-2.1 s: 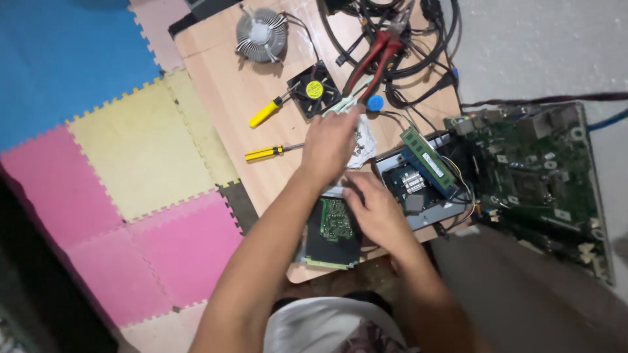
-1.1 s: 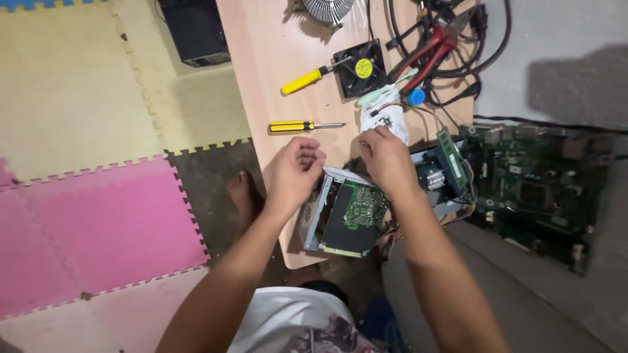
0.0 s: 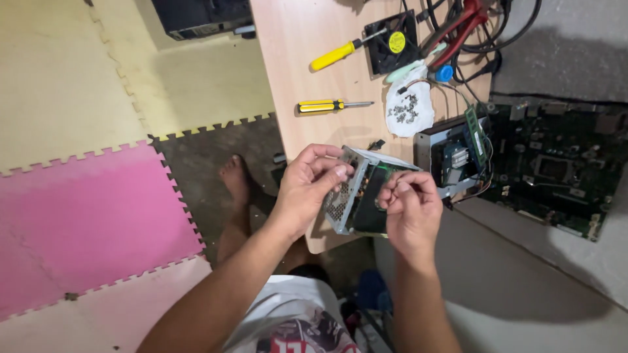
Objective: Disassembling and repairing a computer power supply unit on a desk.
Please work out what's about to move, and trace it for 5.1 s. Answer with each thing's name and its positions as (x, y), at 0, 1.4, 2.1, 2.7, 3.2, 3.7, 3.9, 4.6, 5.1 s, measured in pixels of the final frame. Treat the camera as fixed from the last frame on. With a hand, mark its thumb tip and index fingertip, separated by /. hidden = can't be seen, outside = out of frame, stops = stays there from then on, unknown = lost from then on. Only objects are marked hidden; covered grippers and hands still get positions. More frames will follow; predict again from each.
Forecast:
small metal screw: hidden (395, 196) (370, 179) (383, 221) (391, 236) (385, 225) (381, 222) (380, 219) (377, 215)
left hand: (343, 169)/(341, 154) (328, 159)/(317, 140) (338, 165)/(332, 155) (380, 208)/(382, 202) (377, 236)/(377, 235) (376, 228)/(379, 226) (377, 230)/(380, 225) (371, 230)/(373, 220) (366, 224)/(371, 215)
right hand: (399, 183)/(402, 182) (399, 199)/(396, 194) (373, 183)/(374, 178) (386, 224)/(388, 218) (406, 238)/(409, 234) (390, 231)/(391, 223) (385, 226)/(383, 221) (388, 223)/(390, 215) (388, 216)/(390, 210)

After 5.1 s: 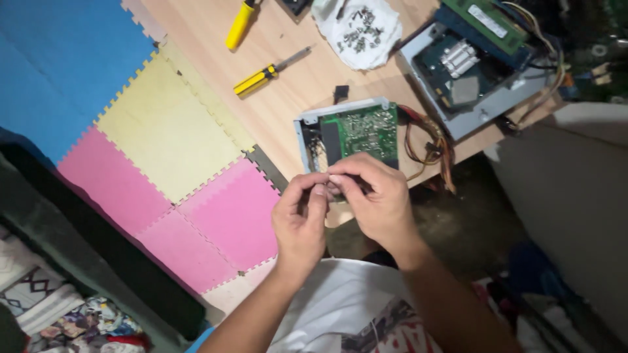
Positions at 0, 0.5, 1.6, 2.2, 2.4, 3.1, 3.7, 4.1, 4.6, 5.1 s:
open power supply unit with green circuit board: (347, 145) (347, 145) (347, 145) (347, 145) (347, 145) (359, 159) (347, 151) (348, 151) (345, 149) (346, 156)
small metal screw: (329, 176) (331, 177) (329, 145) hidden hidden hidden hidden hidden hidden hidden
left hand: (322, 189)/(328, 177) (316, 194)/(328, 186) (289, 154)/(279, 143) (285, 136)/(281, 135) (283, 137)/(280, 135) (315, 181)/(321, 168) (302, 173)/(313, 168) (297, 170)/(308, 167) (294, 174)/(305, 171) (286, 175)/(297, 175)
right hand: (339, 174)/(335, 167) (341, 180)/(337, 172) (329, 151)/(335, 144) (309, 133)/(316, 125) (303, 133)/(310, 125) (420, 156)/(424, 140) (368, 150)/(361, 135) (383, 137)/(379, 127) (332, 145)/(330, 141) (307, 151)/(310, 133)

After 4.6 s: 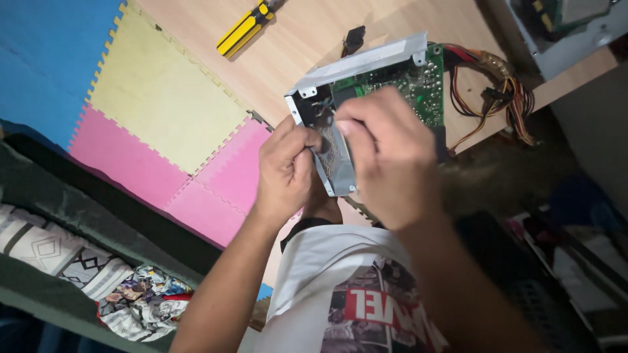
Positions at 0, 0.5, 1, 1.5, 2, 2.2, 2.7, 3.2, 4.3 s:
open power supply unit with green circuit board: (365, 116) (369, 123) (381, 116) (381, 121) (377, 123) (370, 123) (400, 129) stops
small metal screw: hidden hidden hidden hidden (341, 113) (337, 115) (333, 132) (332, 136) hidden
left hand: (303, 149)/(316, 146) (295, 150)/(307, 150) (310, 150)/(316, 141) (312, 155)/(314, 147) (308, 156)/(306, 134) (302, 142)/(293, 118) (322, 141)/(319, 133) (325, 144)/(322, 134) (321, 134)/(315, 100)
right hand: (349, 118)/(346, 113) (317, 125)/(320, 105) (309, 104)/(313, 87) (308, 108)/(312, 85) (322, 119)/(329, 109) (327, 121)/(339, 101) (341, 135)/(346, 120) (342, 139)/(335, 138) (344, 125)/(348, 124)

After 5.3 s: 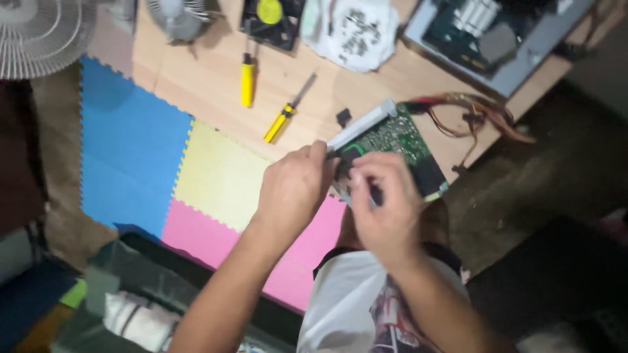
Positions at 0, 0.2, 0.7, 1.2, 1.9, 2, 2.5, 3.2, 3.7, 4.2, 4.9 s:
open power supply unit with green circuit board: (388, 157) (388, 157) (388, 157) (388, 157) (372, 183) (373, 185) (362, 186) (347, 175) (340, 183) (333, 182) (324, 187)
red-handled pliers: hidden hidden outside outside (367, 219) (368, 216) (354, 207) (306, 194) (279, 186) (271, 203) (272, 195)
left hand: (324, 160)/(317, 153) (285, 136)/(283, 126) (283, 104)/(283, 89) (256, 123)/(247, 101) (319, 192)/(305, 167) (311, 189)/(307, 168) (297, 185)/(304, 170) (297, 174)/(297, 159) (297, 181)/(290, 163) (292, 181)/(288, 165) (294, 185)/(287, 168)
right hand: (358, 169)/(363, 163) (325, 99)/(328, 93) (303, 56)/(298, 49) outside (376, 251)/(372, 234) (377, 248)/(373, 231) (359, 230)/(366, 226) (309, 192)/(336, 214) (278, 164)/(309, 196) (276, 188)/(304, 222) (275, 180)/(311, 211)

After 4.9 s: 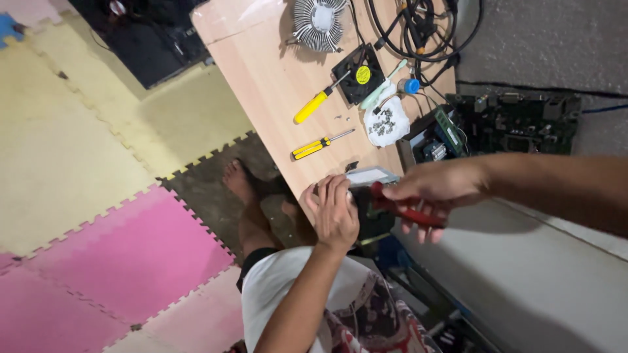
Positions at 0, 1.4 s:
open power supply unit with green circuit board: (367, 204) (394, 206)
red-handled pliers: (390, 200) (433, 107)
left hand: (351, 196)/(347, 181) (378, 152)/(378, 148)
right hand: (385, 190)/(401, 218) (403, 148)/(408, 143)

